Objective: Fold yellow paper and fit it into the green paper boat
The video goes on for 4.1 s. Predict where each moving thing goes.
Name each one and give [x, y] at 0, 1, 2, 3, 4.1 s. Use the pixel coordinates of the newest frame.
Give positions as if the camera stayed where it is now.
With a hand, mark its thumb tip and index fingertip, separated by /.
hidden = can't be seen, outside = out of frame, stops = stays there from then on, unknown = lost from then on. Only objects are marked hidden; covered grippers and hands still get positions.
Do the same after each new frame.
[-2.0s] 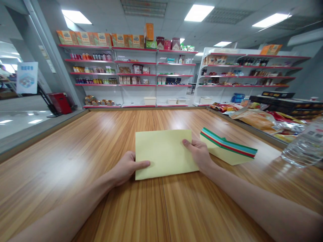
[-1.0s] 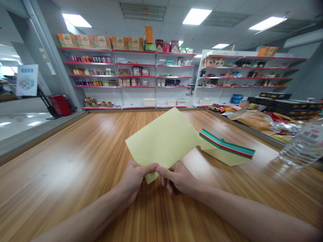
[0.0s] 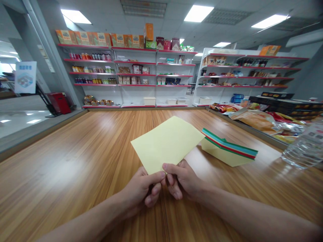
folded yellow paper sheet: [167, 145] [170, 141] [170, 144] [162, 145] [148, 148]
left hand: [165, 172]/[161, 187] [164, 168]/[158, 189] [160, 173]/[152, 190] [161, 165]/[158, 188] [158, 164]/[155, 188]
right hand: [164, 165]/[171, 185] [166, 161]/[174, 183] [164, 164]/[173, 184] [167, 159]/[173, 180] [166, 158]/[172, 179]

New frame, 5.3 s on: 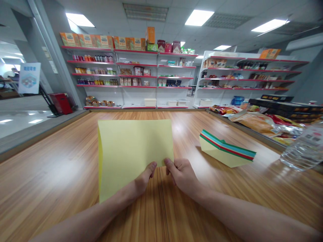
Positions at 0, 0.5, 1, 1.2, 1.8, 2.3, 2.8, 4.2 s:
folded yellow paper sheet: [136, 152] [149, 145] [160, 171] [158, 179] [155, 188] [157, 192] [159, 194] [161, 191]
left hand: [157, 162]/[154, 177] [144, 151]/[146, 152] [151, 162]/[152, 163] [147, 154]/[150, 152] [147, 154]/[149, 154] [141, 149]/[143, 150] [138, 149]/[139, 156] [143, 151]/[141, 155]
right hand: [165, 159]/[167, 176] [169, 161]/[169, 173] [178, 146]/[172, 156] [172, 155]/[173, 166] [172, 154]/[167, 156] [171, 155]/[166, 158] [170, 156]/[167, 160] [172, 153]/[167, 156]

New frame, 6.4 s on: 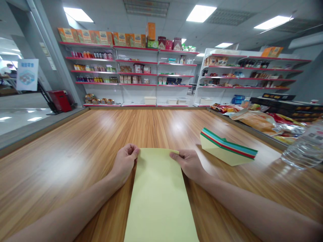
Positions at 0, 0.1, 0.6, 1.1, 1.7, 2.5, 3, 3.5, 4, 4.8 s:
folded yellow paper sheet: [160, 194] [161, 194] [162, 194] [165, 193] [165, 193] [166, 191] [165, 189] [165, 188] [166, 185] [168, 185]
left hand: [142, 148]/[137, 152] [142, 148]/[138, 152] [142, 150]/[137, 150] [142, 150]/[138, 149] [143, 150]/[139, 147] [145, 150]/[143, 144] [144, 150]/[145, 147] [146, 152]/[147, 148] [148, 154]/[148, 148] [150, 156]/[152, 151]

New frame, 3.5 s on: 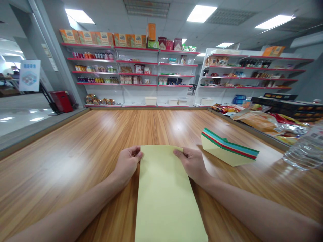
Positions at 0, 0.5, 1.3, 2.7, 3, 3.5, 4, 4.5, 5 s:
folded yellow paper sheet: [166, 188] [168, 186] [169, 186] [169, 174] [168, 171] [169, 168] [170, 166] [171, 163] [173, 160]
left hand: [147, 153]/[148, 148] [149, 154]/[149, 148] [151, 157]/[153, 151] [150, 158]/[153, 152] [152, 160]/[155, 154] [153, 162]/[156, 155] [154, 164]/[157, 158] [154, 164]/[157, 160] [157, 165]/[157, 166]
right hand: [176, 150]/[177, 158] [177, 149]/[182, 159] [178, 148]/[187, 160] [177, 148]/[178, 156] [178, 148]/[181, 156] [179, 147]/[181, 154] [180, 146]/[183, 154] [181, 144]/[181, 150] [184, 142]/[182, 146]

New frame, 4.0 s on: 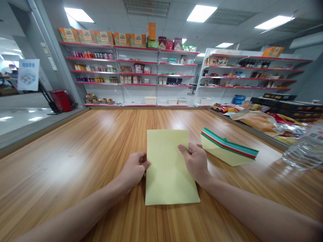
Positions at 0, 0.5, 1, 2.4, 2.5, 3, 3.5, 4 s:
folded yellow paper sheet: [170, 165] [171, 162] [173, 159] [175, 156] stops
left hand: [153, 164]/[157, 158] [153, 163]/[156, 160] [157, 164]/[157, 166] [157, 165]/[164, 161] [156, 165]/[162, 161] [160, 167]/[164, 157] [159, 165]/[161, 155] [161, 165]/[160, 157]
right hand: [180, 146]/[182, 153] [181, 144]/[181, 150] [184, 142]/[182, 145] [186, 140]/[184, 139] stops

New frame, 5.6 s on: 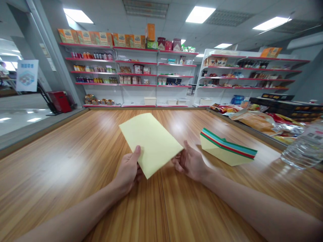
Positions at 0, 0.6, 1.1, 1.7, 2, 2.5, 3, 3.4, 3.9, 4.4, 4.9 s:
folded yellow paper sheet: [151, 143] [167, 136] [163, 145] [161, 151] [157, 157] [159, 148] [157, 153] [157, 158] [158, 171] [160, 154] [151, 169]
left hand: [143, 147]/[142, 163] [163, 164]/[162, 187] [158, 162]/[153, 190] [140, 147]/[142, 161] [126, 139]/[130, 146] [135, 144]/[137, 139] [139, 157]/[145, 152] [140, 158]/[147, 152] [142, 161]/[148, 158] [137, 147]/[137, 136] [154, 171]/[150, 156]
right hand: [182, 142]/[170, 152] [163, 161]/[163, 186] [161, 165]/[166, 189] [156, 178]/[165, 200] [156, 183]/[166, 204] [170, 162]/[168, 166] [177, 155]/[169, 148] [177, 158]/[168, 149] [176, 160]/[168, 155] [174, 151]/[170, 147] [165, 171]/[154, 154]

